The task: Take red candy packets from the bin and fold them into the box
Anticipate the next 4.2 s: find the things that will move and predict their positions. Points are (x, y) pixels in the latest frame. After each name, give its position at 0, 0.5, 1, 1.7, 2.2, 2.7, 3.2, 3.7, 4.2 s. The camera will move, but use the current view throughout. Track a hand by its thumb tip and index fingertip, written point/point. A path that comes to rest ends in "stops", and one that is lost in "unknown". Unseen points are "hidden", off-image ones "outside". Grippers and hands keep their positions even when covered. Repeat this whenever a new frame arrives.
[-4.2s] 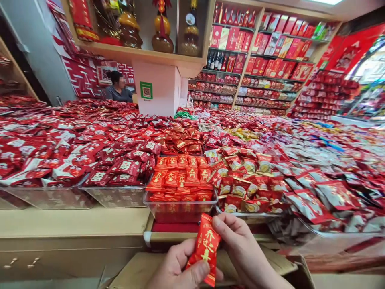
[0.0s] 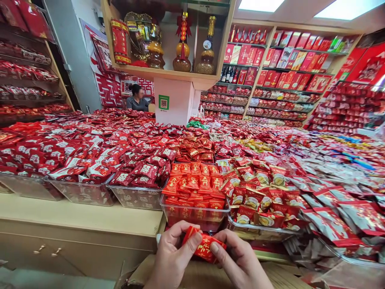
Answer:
red candy packet with gold characters: (205, 245) (204, 246) (202, 236) (202, 228) (186, 180) hidden hidden hidden hidden
red candy packet with gold characters: hidden hidden hidden hidden hidden hidden (209, 170) (205, 252) (205, 265)
left hand: (201, 234)/(201, 231) (202, 232)/(199, 229) (205, 247)/(201, 228) (195, 245)/(207, 225) (182, 185)/(189, 177) (186, 187)/(189, 177) (181, 181)/(183, 173) (205, 246)/(203, 215) (209, 277)/(212, 243)
right hand: (213, 244)/(213, 254) (213, 244)/(212, 255) (219, 236)/(214, 227) (227, 230)/(222, 225) (193, 191)/(191, 183) (196, 184)/(197, 189) (212, 180)/(209, 181) (213, 230)/(211, 235) (210, 237)/(213, 253)

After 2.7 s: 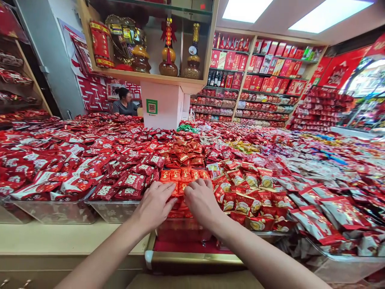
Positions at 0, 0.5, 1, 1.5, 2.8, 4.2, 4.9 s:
red candy packet with gold characters: hidden (198, 181) (196, 276) outside (203, 272) (189, 262) (182, 193)
left hand: (175, 200)/(179, 188) (169, 196)/(172, 185) (196, 269)/(194, 231) outside/(204, 263) (202, 254)/(204, 267) (186, 227)/(180, 220) (178, 202)/(182, 189)
right hand: (186, 195)/(188, 200) (202, 192)/(198, 193) (204, 248)/(203, 253) (201, 258)/(206, 274) (210, 244)/(210, 266) outside/(190, 251) (187, 197)/(185, 198)

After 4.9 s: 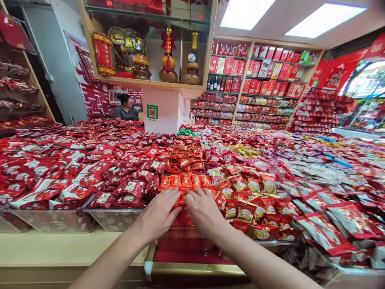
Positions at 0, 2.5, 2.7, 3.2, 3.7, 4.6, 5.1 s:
red candy packet with gold characters: hidden hidden (202, 239) (201, 250) (209, 245) (202, 240) (182, 194)
left hand: (179, 207)/(183, 193) (187, 259)/(208, 265) (201, 233)/(202, 221) (202, 258)/(203, 245) (203, 272)/(217, 262) (198, 258)/(197, 235) (178, 206)/(182, 206)

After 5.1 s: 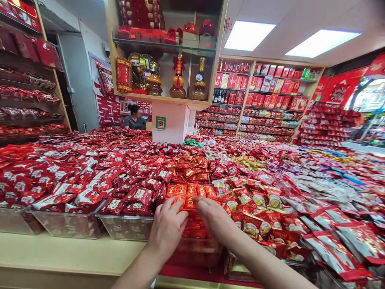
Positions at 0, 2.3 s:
left hand: (186, 214)/(189, 215) (229, 277)/(228, 253)
right hand: (199, 208)/(195, 213) (235, 275)/(239, 266)

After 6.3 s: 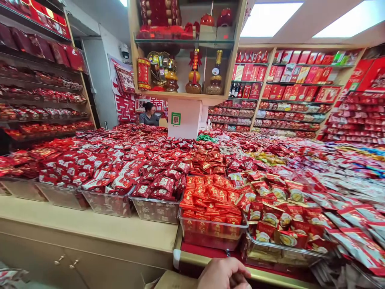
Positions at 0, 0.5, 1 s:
left hand: outside/(252, 279) outside/(251, 282) (226, 235)/(244, 253)

